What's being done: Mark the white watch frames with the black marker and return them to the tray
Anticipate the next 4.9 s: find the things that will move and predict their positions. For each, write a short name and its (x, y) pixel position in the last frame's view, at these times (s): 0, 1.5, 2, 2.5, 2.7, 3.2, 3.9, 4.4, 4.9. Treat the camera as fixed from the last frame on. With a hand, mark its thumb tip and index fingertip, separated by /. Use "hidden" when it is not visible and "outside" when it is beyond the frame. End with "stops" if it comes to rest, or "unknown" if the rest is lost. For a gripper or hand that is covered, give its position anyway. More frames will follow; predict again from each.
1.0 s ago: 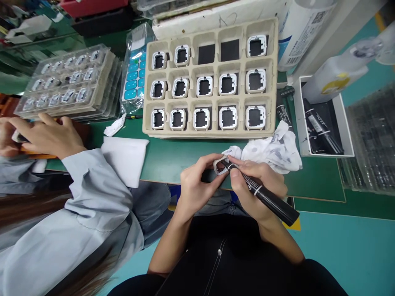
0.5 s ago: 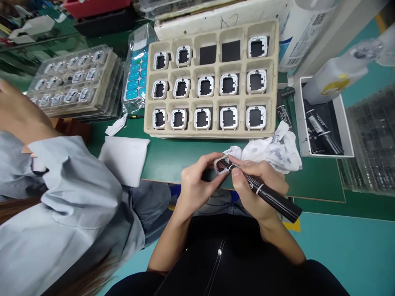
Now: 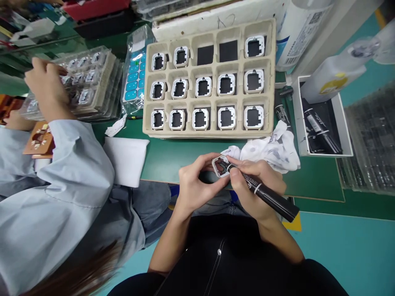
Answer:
black marker: (264, 192) (276, 190) (277, 190) (279, 194) (267, 190) (263, 191) (260, 194) (264, 192) (267, 192)
white watch frame: (221, 166) hidden hidden (203, 54) stops
white watch frame: (254, 47) (259, 48) (214, 57) (220, 160) (222, 164) stops
left hand: (229, 173)/(223, 157) (257, 48)/(260, 39) (220, 50)/(221, 48) (235, 171)/(223, 147) (230, 172)/(226, 152) (230, 171)/(227, 153) (227, 171)/(226, 154) (230, 172)/(227, 154) (233, 175)/(225, 154)
right hand: (231, 168)/(234, 176) (246, 165)/(250, 169) (246, 166)/(255, 167) (244, 162)/(242, 174) (234, 166)/(238, 168) (231, 166)/(234, 170) (231, 166)/(230, 173) (231, 166)/(233, 173) (232, 168)/(235, 173)

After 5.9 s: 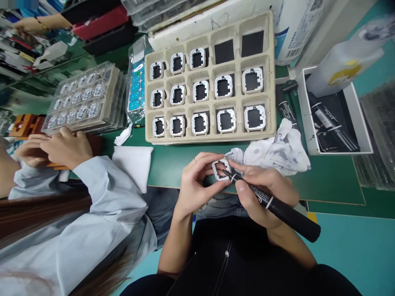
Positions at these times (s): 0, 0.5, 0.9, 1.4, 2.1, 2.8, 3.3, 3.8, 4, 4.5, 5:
black marker: (275, 206) (271, 202) (294, 205) (286, 201) (286, 205) (282, 208) (278, 205) (277, 199) (280, 197) (283, 197) (282, 202)
beige compartment tray: (207, 86) (207, 86) (207, 86) (207, 86) (207, 86) hidden outside outside outside stops
white watch frame: (197, 58) (197, 58) (197, 58) (197, 58) (197, 58) outside outside outside outside stops
white watch frame: (221, 169) (223, 169) (209, 133) (226, 44) (225, 31) hidden outside outside outside stops
white watch frame: hidden hidden hidden hidden hidden hidden hidden hidden hidden (166, 125) (164, 157)
left hand: (236, 184)/(227, 158) (236, 179)/(228, 157) (226, 143)/(213, 113) (227, 47)/(228, 15) (179, 137)/(182, 136) outside/(120, 45) outside/(193, 6) outside (213, 10)/outside (171, 127)/(170, 118) (163, 144)/(162, 148)
right hand: (233, 181)/(238, 183) (233, 178)/(237, 182) (263, 179)/(270, 184) (258, 176)/(263, 180) (253, 178)/(261, 181) (254, 180)/(256, 188) (254, 179)/(254, 188) (250, 174)/(255, 178) (250, 173)/(257, 176) stops

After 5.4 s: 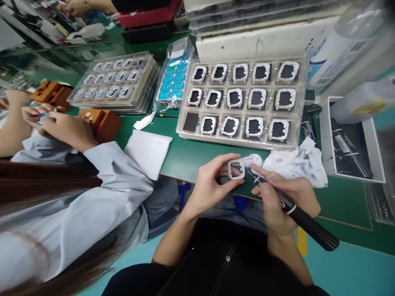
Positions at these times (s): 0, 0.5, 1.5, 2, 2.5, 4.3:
black marker: (295, 211) (286, 206) (279, 212) (283, 211) (288, 210) (282, 211)
right hand: (258, 182)/(263, 187) (249, 178)/(254, 179) (245, 180)/(249, 188) unknown

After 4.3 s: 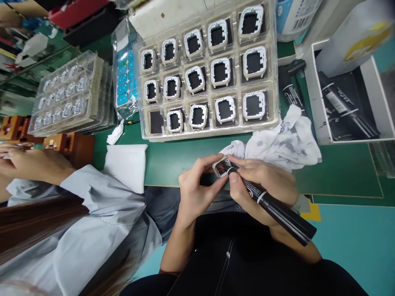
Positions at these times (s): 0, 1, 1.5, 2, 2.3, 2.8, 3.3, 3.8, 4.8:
black marker: (272, 206) hidden hidden (291, 200) (286, 202) (277, 201) (276, 201) (275, 201) (297, 203)
white watch frame: (222, 167) (156, 114) (156, 118) (155, 123) stops
white watch frame: (175, 121) (175, 121) (178, 116) (192, 158) (222, 163) (224, 164) (225, 163) (225, 164) (196, 149)
left hand: (229, 174)/(223, 157) (161, 119)/(154, 97) (187, 117)/(178, 105) (207, 157)/(197, 144) (235, 173)/(222, 150) (231, 171)/(227, 154) (228, 169)/(226, 154) (230, 170)/(227, 155) (210, 159)/(195, 134)

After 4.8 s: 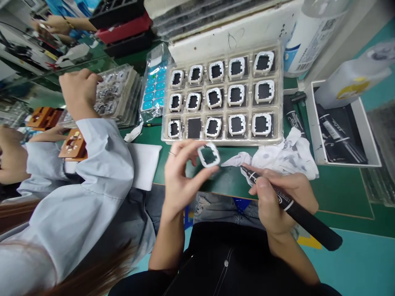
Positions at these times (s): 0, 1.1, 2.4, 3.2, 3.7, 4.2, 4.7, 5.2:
black marker: (293, 208) (285, 204) (280, 208) (277, 208) (282, 207) (286, 211) (280, 210) (278, 209)
white watch frame: (209, 155) hidden (191, 128) stops
white watch frame: (213, 127) (211, 126) (230, 173) stops
left hand: (219, 164)/(208, 142) (218, 131)/(214, 121) (239, 181)/(232, 164) (234, 179)/(234, 163) (239, 180)/(233, 164) (248, 187)/(232, 165) (240, 180)/(231, 165) (237, 179)/(233, 165)
right hand: (254, 178)/(259, 185) (249, 176)/(256, 182) (241, 179)/(246, 180) (241, 177)/(241, 182) (242, 177)/(246, 184) (244, 181)/(248, 185) (243, 180)/(245, 187) (242, 179)/(245, 185)

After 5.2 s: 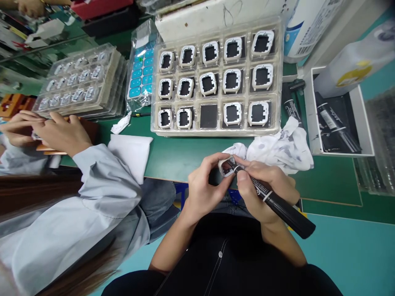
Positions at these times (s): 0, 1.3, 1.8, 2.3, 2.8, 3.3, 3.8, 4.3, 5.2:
black marker: (274, 201) (280, 203) (289, 205) (284, 203) (285, 203) (287, 204) (277, 198) (265, 196) (264, 198)
white watch frame: (227, 167) (226, 166) (206, 113) (206, 114) stops
white watch frame: (232, 113) (232, 113) (232, 113) (236, 104) (223, 130) (211, 155) (221, 163) (224, 164) (224, 164)
left hand: (233, 171)/(228, 156) (243, 180)/(227, 156) (211, 123)/(207, 100) (233, 123)/(236, 105) (233, 106)/(232, 113) (204, 164)/(208, 156) (224, 169)/(221, 152) (226, 171)/(227, 154) (227, 171)/(228, 156)
right hand: (238, 170)/(240, 176) (239, 177)/(242, 184) (255, 174)/(255, 185) (247, 173)/(254, 184) (250, 175)/(261, 180) (250, 176)/(258, 180) (239, 173)/(246, 176) (232, 169)/(233, 173) (233, 168)/(231, 175)

